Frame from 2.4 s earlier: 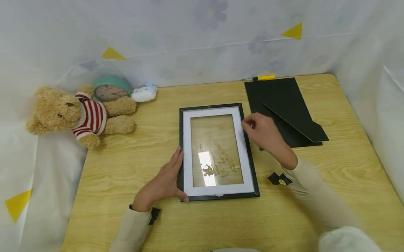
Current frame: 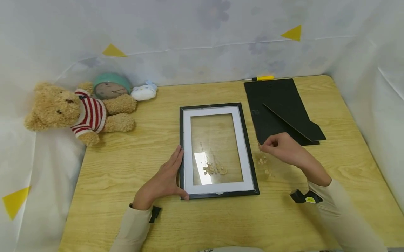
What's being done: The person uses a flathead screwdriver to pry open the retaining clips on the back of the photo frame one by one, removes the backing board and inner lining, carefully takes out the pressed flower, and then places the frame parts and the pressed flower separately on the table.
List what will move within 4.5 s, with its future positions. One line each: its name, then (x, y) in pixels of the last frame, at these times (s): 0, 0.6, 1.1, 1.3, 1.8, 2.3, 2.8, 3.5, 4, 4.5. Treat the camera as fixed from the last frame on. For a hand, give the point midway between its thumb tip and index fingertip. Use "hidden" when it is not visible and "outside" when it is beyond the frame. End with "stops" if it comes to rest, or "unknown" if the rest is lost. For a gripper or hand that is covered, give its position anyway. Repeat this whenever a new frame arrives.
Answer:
dried flower sprig: (264, 161) (307, 172) (319, 174) (321, 174) (320, 175) (325, 182) stops
right hand: (264, 150) (309, 162) (323, 166) (324, 165) (322, 161) (293, 149) (251, 144) (222, 159) (224, 163) (227, 162)

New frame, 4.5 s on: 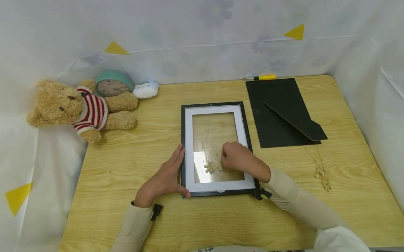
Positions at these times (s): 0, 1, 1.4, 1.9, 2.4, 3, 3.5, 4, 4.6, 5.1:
dried flower sprig: (221, 165) (256, 161) (278, 165) (297, 172) (305, 171) stops
right hand: (229, 160) (260, 154) (281, 159) (307, 168) (308, 169) (307, 167) (295, 151) (269, 140) (242, 132) (216, 142)

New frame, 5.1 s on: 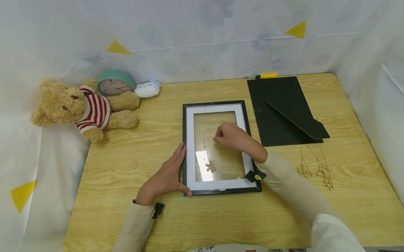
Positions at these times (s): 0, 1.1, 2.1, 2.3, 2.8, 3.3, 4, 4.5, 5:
dried flower sprig: (211, 165) (213, 166) (247, 161) (257, 160) (275, 169) (287, 173) (288, 173) stops
right hand: (217, 140) (214, 149) (247, 147) (258, 147) (278, 156) (285, 161) (285, 161) (283, 153) (256, 157)

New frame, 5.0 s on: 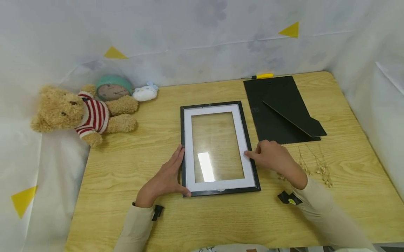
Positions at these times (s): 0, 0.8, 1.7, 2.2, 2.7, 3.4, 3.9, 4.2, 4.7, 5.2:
white mat board: (217, 146) (217, 146) (218, 147) (218, 145) (215, 145) (162, 146) (139, 165) (137, 174) (132, 181) (130, 182)
right hand: (254, 157) (248, 145) (248, 148) (248, 147) (252, 143) (251, 145) stops

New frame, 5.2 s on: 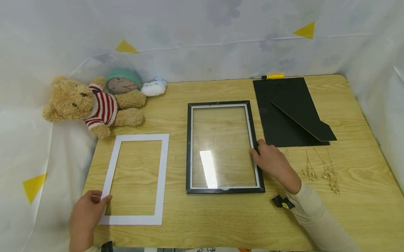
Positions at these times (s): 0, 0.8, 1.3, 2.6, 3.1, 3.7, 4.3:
black photo frame: (223, 146) (223, 146) (222, 147) (220, 151) (223, 152) (224, 154) (224, 162)
clear frame pane: (223, 146) (223, 146) (222, 147) (220, 151) (223, 150) (224, 153) (224, 161)
left hand: (106, 196) (107, 195) (108, 183) (189, 156) (193, 157) (194, 161) (190, 163)
right hand: (256, 148) (257, 147) (255, 149) (255, 154) (258, 155) (258, 156) (258, 164)

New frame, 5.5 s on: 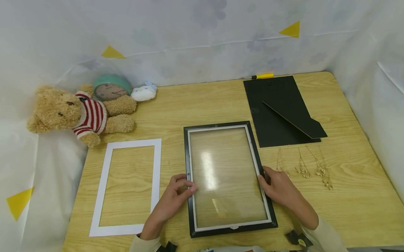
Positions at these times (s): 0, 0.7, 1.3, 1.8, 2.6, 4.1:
clear frame pane: (227, 176) (227, 178) (225, 180) (225, 177) (214, 150) (217, 145)
left hand: (198, 189) (197, 191) (197, 181) (195, 172) (178, 139) (202, 122)

